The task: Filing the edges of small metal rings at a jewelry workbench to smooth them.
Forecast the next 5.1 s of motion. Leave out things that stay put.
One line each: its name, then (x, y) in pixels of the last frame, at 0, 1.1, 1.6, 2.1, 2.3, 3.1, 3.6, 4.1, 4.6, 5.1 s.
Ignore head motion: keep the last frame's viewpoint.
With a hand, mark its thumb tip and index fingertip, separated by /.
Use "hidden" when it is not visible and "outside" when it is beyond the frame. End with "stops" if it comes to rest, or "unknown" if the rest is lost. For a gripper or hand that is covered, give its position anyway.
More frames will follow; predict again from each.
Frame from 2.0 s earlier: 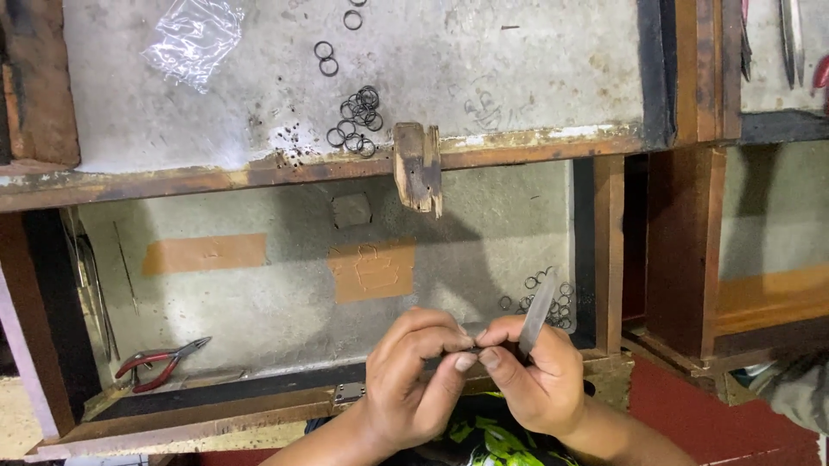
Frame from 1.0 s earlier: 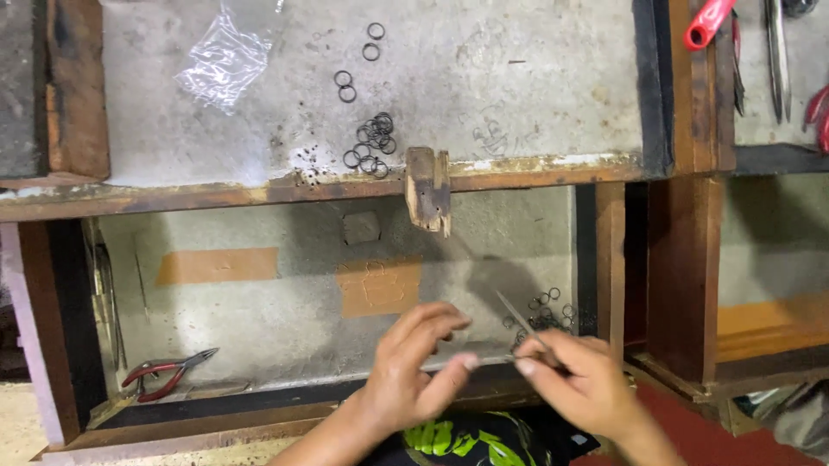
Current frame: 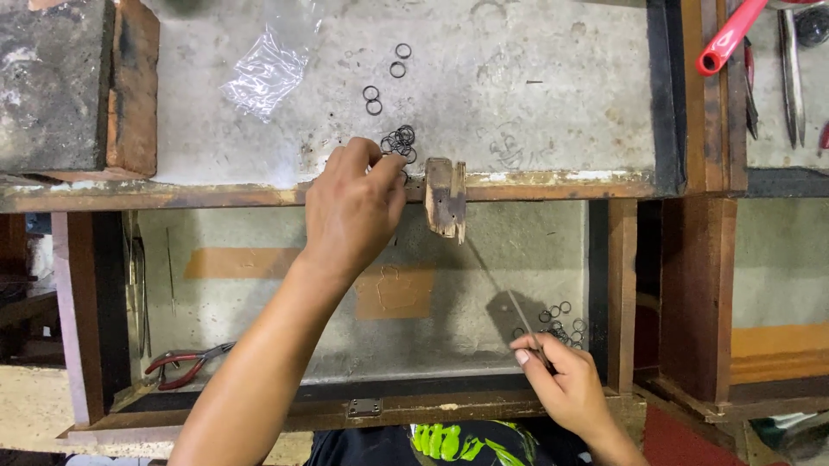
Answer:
flat metal hand file: (525, 324) (499, 308) (503, 307) (488, 323) (482, 334) (503, 340) (498, 327) (471, 353) (465, 347) (456, 367)
small dark metal ring: hidden (471, 334) (469, 339) (466, 350) (464, 354) (466, 352) (471, 354) (466, 367) stops
left hand: (392, 174)/(394, 168) (464, 337)/(465, 329) (460, 334)/(464, 328) (455, 346)/(457, 343) (453, 350)/(454, 348) (451, 348)/(456, 341) (459, 352)/(465, 351) (461, 355)/(464, 360) (455, 352)/(460, 357) (452, 350)/(452, 363)
right hand: (523, 354)/(513, 347) (479, 333)/(476, 329) (470, 342)/(477, 336) (461, 352)/(473, 352) (460, 353)/(473, 355) (467, 356)/(479, 351) (472, 351)/(478, 348) (462, 365)/(471, 366) (467, 361)/(471, 359) (465, 362)/(473, 358)

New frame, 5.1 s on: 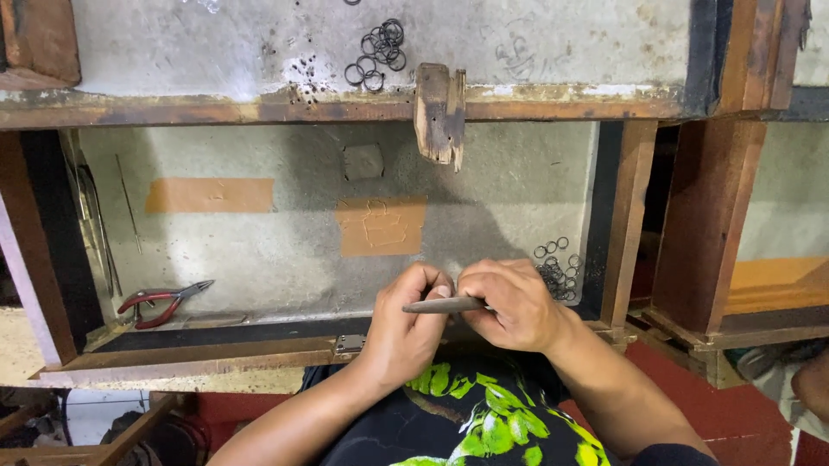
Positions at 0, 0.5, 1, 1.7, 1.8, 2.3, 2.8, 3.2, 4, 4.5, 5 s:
flat metal hand file: (447, 306) (495, 281) (498, 270) (500, 198) (488, 195) (486, 202) (479, 197) (478, 197) (480, 203) (482, 204) (478, 194)
small dark metal ring: (460, 299) (466, 295) (472, 285) (467, 215) (461, 189) (457, 176) (452, 173) stops
left hand: (443, 288)/(443, 302) (452, 291)/(457, 295) (468, 287)/(464, 278) (459, 215)/(471, 216) (457, 195)/(469, 196) (455, 176)/(462, 182) (448, 177)/(455, 186) (453, 182)/(456, 189) (454, 176)/(458, 197) stops
right hand: (457, 300)/(465, 297) (472, 299)/(475, 284) (472, 284)/(477, 275) (491, 229)/(483, 212) (505, 232)/(495, 204) (507, 249)/(499, 216) (504, 250)/(494, 223) (503, 250)/(492, 222) (502, 249)/(494, 220) (505, 250)/(495, 224) (499, 240)/(489, 213)

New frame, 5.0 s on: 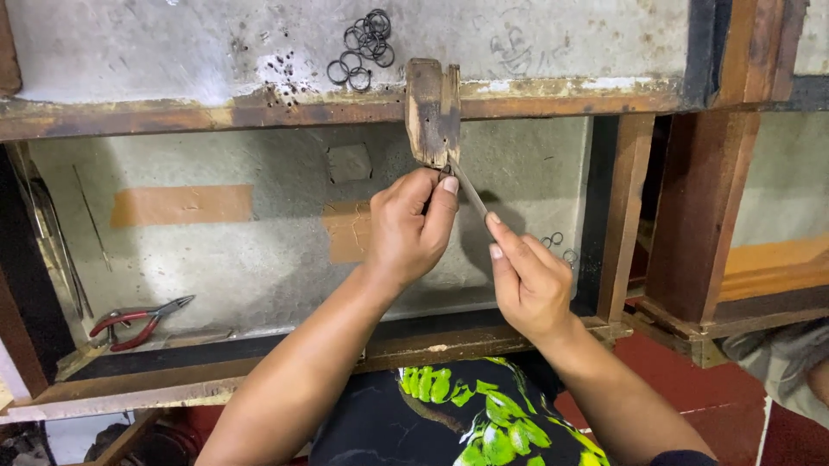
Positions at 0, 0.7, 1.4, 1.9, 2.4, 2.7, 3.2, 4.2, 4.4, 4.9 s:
flat metal hand file: (473, 198) (472, 186) (457, 168) (449, 152) (450, 149) (450, 157) (449, 149) (463, 175) (458, 170) (448, 149)
right hand: (497, 245)/(486, 218) (498, 235)/(485, 203) (484, 215)/(469, 188) (478, 203)/(463, 175) (482, 203)/(466, 172) (481, 208)/(465, 181) (473, 197)/(459, 168) (484, 228)/(472, 197) (481, 216)/(467, 186) (480, 204)/(465, 176)

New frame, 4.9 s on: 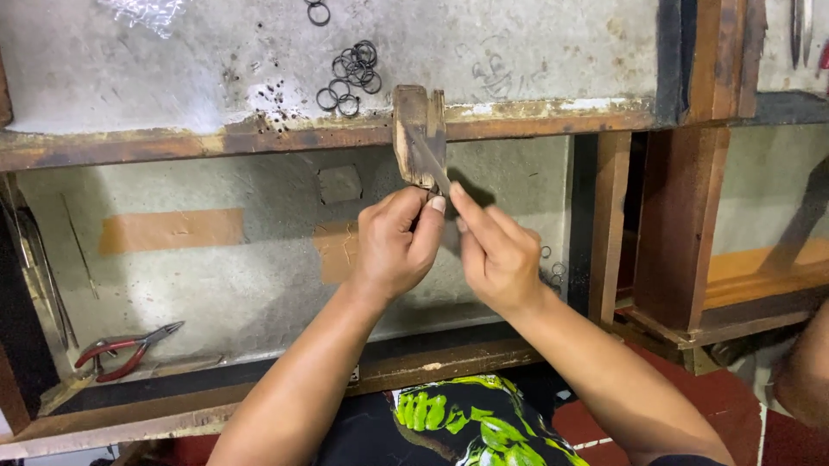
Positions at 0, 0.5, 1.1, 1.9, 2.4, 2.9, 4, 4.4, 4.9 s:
flat metal hand file: (435, 168) (439, 169) (454, 201) (463, 220) (460, 217) (456, 212) (441, 173) (439, 169) (468, 228)
right hand: (468, 221)/(453, 194) (467, 219)/(452, 190) (480, 246)/(466, 218) (483, 268)/(475, 238) (481, 267)/(475, 234) (477, 260)/(469, 228) (461, 228)/(454, 196) (459, 222)/(454, 190) (482, 270)/(474, 231)

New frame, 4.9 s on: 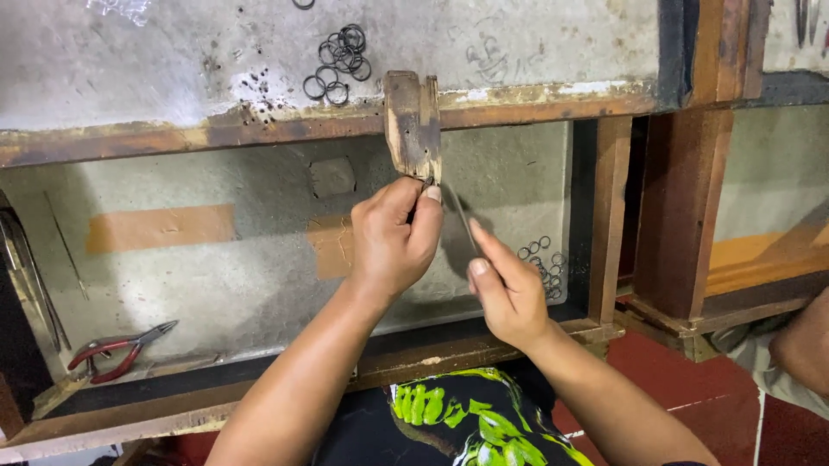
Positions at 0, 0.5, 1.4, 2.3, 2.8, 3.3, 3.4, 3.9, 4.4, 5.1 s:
flat metal hand file: (464, 220) (456, 220) (458, 221) (539, 216) (539, 230) (537, 221) (537, 221) (529, 229) (524, 227) (541, 226)
small dark metal ring: (430, 183) (432, 182) (433, 183) (482, 271) (482, 287) (486, 286) (485, 286) (482, 296) (481, 295) (490, 288)
left hand: (428, 189)/(426, 216) (432, 192)/(424, 219) (432, 194)/(422, 221) (480, 278)/(466, 301) (485, 292)/(456, 308) (485, 291)/(460, 305) (486, 297)/(461, 313) (483, 311)/(458, 328) (486, 310)/(454, 318) (484, 300)/(478, 288)
right hand: (478, 263)/(470, 223) (474, 263)/(464, 226) (476, 263)/(467, 227) (500, 281)/(489, 257) (497, 302)/(489, 283) (497, 297)/(486, 280) (497, 298)/(485, 285) (493, 311)/(483, 297) (497, 309)/(482, 294) (499, 303)/(494, 304)

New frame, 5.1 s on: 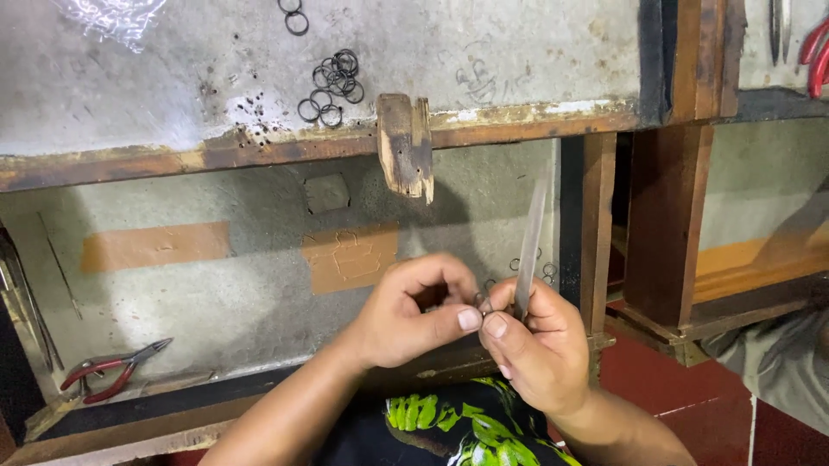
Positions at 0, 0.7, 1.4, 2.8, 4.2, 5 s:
flat metal hand file: (531, 243) (545, 225) (481, 199) (433, 188) (465, 201) (455, 207)
small dark metal ring: (483, 304) (484, 285) (444, 226) (431, 205) stops
left hand: (477, 316)/(472, 303) (470, 293)/(472, 283) (432, 228)/(443, 231) (425, 206)/(423, 211) (424, 203)/(434, 204) (422, 204)/(435, 203)
right hand: (492, 319)/(487, 319) (485, 297)/(492, 298) (480, 229)/(461, 221) (461, 202)/(446, 211) (494, 211)/(481, 222) (482, 209)/(472, 219)

